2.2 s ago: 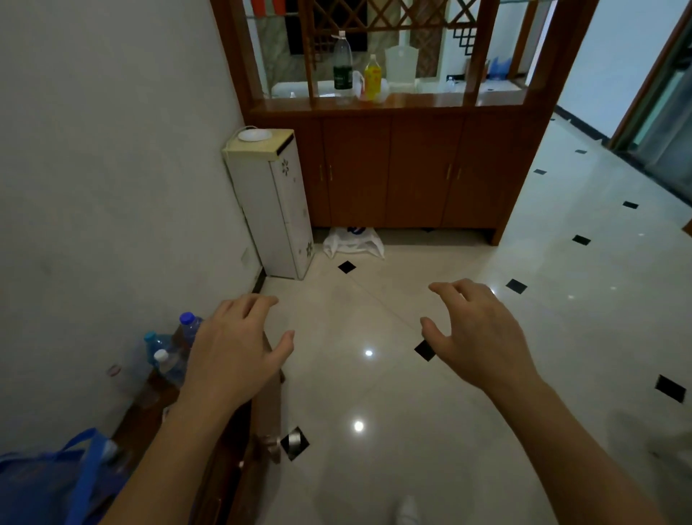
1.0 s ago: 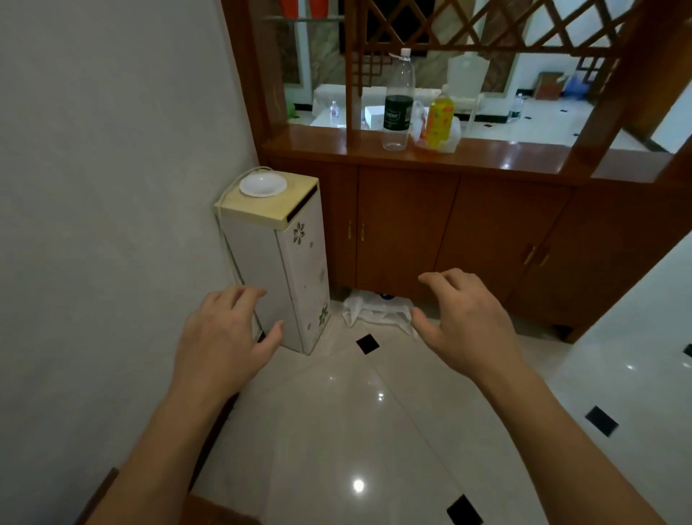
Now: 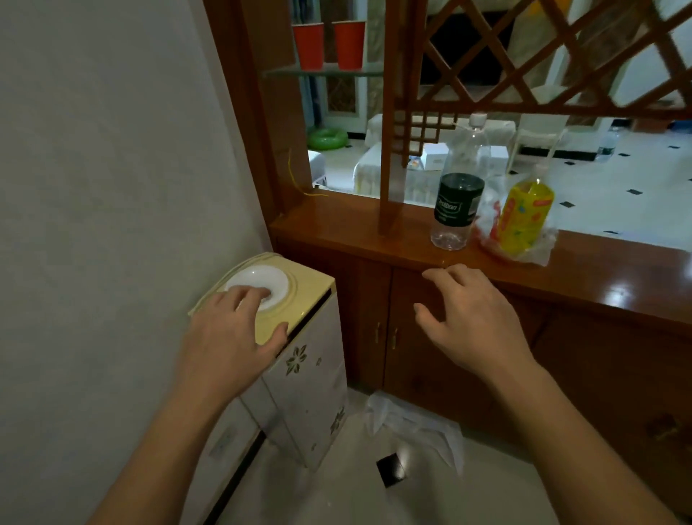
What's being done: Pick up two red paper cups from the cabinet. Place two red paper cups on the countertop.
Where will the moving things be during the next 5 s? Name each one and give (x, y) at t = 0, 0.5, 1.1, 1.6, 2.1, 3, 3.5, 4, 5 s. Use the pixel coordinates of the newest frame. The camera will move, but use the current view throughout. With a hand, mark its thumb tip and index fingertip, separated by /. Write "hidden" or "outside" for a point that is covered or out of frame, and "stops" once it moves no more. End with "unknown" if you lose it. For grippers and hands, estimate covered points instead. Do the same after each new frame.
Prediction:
red paper cup: (309, 47) (309, 47) (309, 47) (309, 47) (308, 45) (257, 46) (166, 117) (96, 270) hidden
red paper cup: (349, 44) (349, 44) (349, 44) (349, 44) (349, 45) (333, 44) (272, 100) (199, 186) hidden
left hand: (282, 328)/(264, 301) (279, 229)/(264, 218) (275, 129)/(263, 118) (286, 45)/(273, 24) (314, 43)/(296, 30) (271, 39)/(249, 22) (190, 109)/(145, 97) (141, 243)/(25, 256) unknown
right hand: (417, 304)/(428, 272) (373, 221)/(383, 199) (343, 125)/(350, 105) (333, 56)/(351, 25) (326, 40)/(357, 25) (310, 35)/(332, 18) (263, 95)/(266, 75) (201, 192)/(181, 165) unknown

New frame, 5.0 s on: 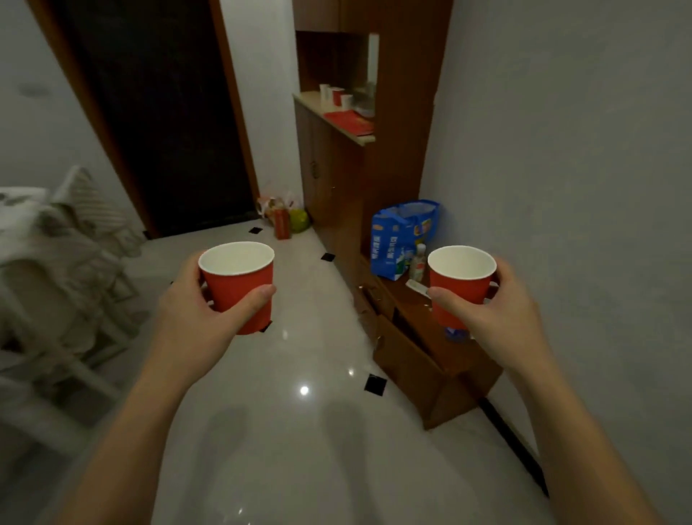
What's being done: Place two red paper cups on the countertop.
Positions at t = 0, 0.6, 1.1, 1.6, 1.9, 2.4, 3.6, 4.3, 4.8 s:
red paper cup: (239, 286) (197, 217) (202, 167) (188, 131) (190, 122) (205, 104) (232, 82) (281, 74) (305, 81)
red paper cup: (460, 286) (329, 203) (297, 153) (259, 129) (250, 120) (253, 104) (263, 85) (299, 80) (311, 83)
left hand: (265, 295)/(227, 248) (214, 215)/(182, 197) (216, 164)/(191, 154) (198, 130)/(180, 123) (198, 121)/(183, 116) (212, 105)/(201, 99) (235, 83)/(233, 79) (283, 76)/(283, 72) (305, 83)/(308, 79)
right hand: (433, 291)/(468, 253) (315, 207)/(336, 184) (288, 154)/(301, 141) (250, 130)/(263, 119) (242, 122)/(254, 112) (246, 105)/(256, 98) (257, 85)/(269, 81) (293, 80)/(305, 76) (306, 85)/(315, 80)

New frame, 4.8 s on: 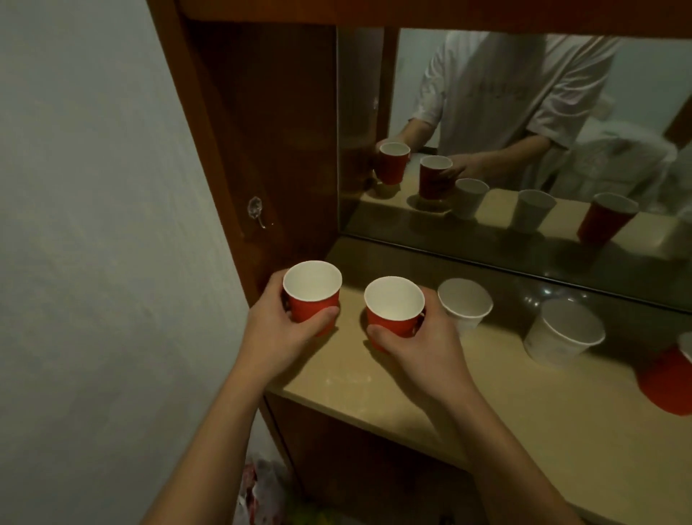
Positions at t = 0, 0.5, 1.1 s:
red paper cup: (314, 296) (331, 272) (332, 275)
red paper cup: (394, 310) (402, 283) (401, 287)
left hand: (337, 313)/(302, 268) (350, 289)/(318, 253) (346, 307)/(312, 270)
right hand: (366, 329)/(405, 284) (376, 297)/(411, 276) (379, 314)/(410, 289)

